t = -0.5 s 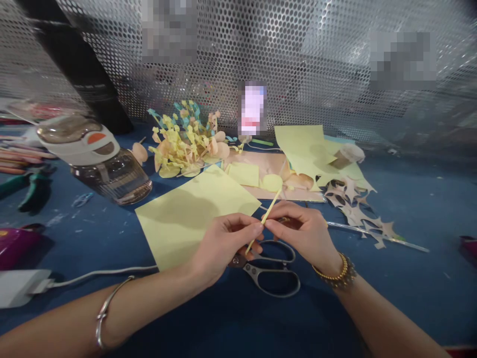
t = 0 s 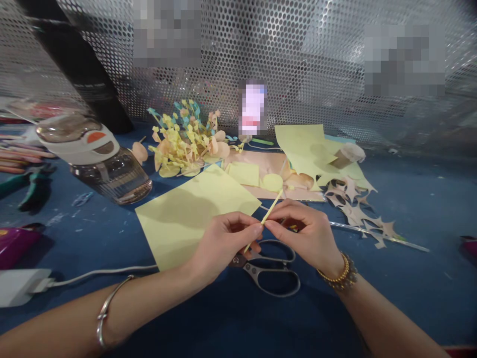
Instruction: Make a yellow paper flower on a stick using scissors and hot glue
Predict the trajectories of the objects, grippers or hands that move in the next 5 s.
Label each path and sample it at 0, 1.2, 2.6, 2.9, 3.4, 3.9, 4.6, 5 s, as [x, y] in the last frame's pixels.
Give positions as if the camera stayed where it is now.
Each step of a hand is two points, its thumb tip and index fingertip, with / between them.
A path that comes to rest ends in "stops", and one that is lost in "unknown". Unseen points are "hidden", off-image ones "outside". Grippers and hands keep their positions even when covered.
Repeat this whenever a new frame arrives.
left hand: [263, 224]/[260, 232] [263, 223]/[261, 234] [259, 216]/[259, 220] [261, 217]/[259, 222] [261, 217]/[259, 223] [260, 216]/[258, 224] [259, 216]/[259, 219] [256, 215]/[258, 222]

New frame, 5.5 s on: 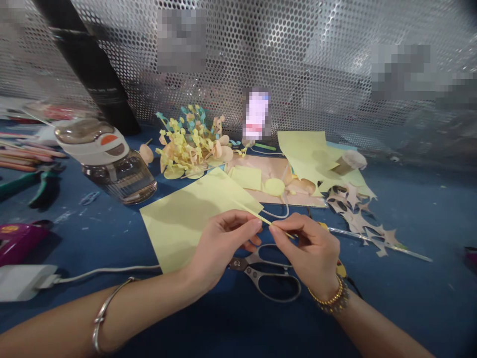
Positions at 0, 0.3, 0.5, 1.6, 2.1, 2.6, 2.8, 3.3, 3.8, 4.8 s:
thin yellow paper stick: [267, 221] [266, 221] [267, 221] [267, 222] [266, 221] [270, 210] [265, 203] [256, 203] [256, 205] [256, 216]
left hand: [264, 220]/[262, 228] [263, 221]/[261, 228] [263, 220]/[261, 229] [262, 220]/[260, 227] [262, 220]/[260, 228] [253, 207]/[256, 216] [249, 201]/[251, 203] [243, 193]/[242, 199] [244, 199]/[244, 206] [253, 214]/[254, 221]
right hand: [273, 228]/[273, 234] [273, 229]/[273, 234] [273, 230]/[273, 234] [273, 228]/[273, 233] [273, 229]/[273, 233] [278, 214]/[276, 215] [275, 208]/[271, 209] [263, 210]/[258, 213] [263, 209]/[259, 216] [262, 224]/[261, 233]

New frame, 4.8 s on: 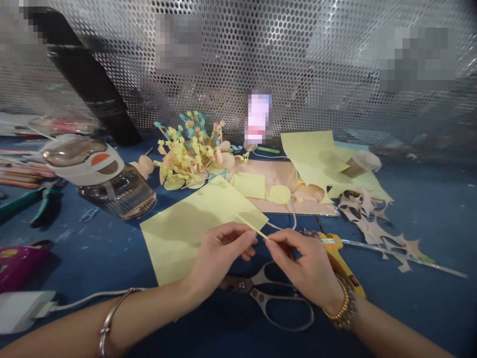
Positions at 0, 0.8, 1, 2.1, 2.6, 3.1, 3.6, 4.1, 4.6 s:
right hand: [268, 243]/[267, 252] [266, 248]/[263, 251] [266, 248]/[263, 251] [267, 246]/[264, 254] [267, 246]/[265, 255] [266, 247]/[264, 257] [267, 248]/[264, 257] [266, 248]/[265, 258] [264, 249]/[261, 260]

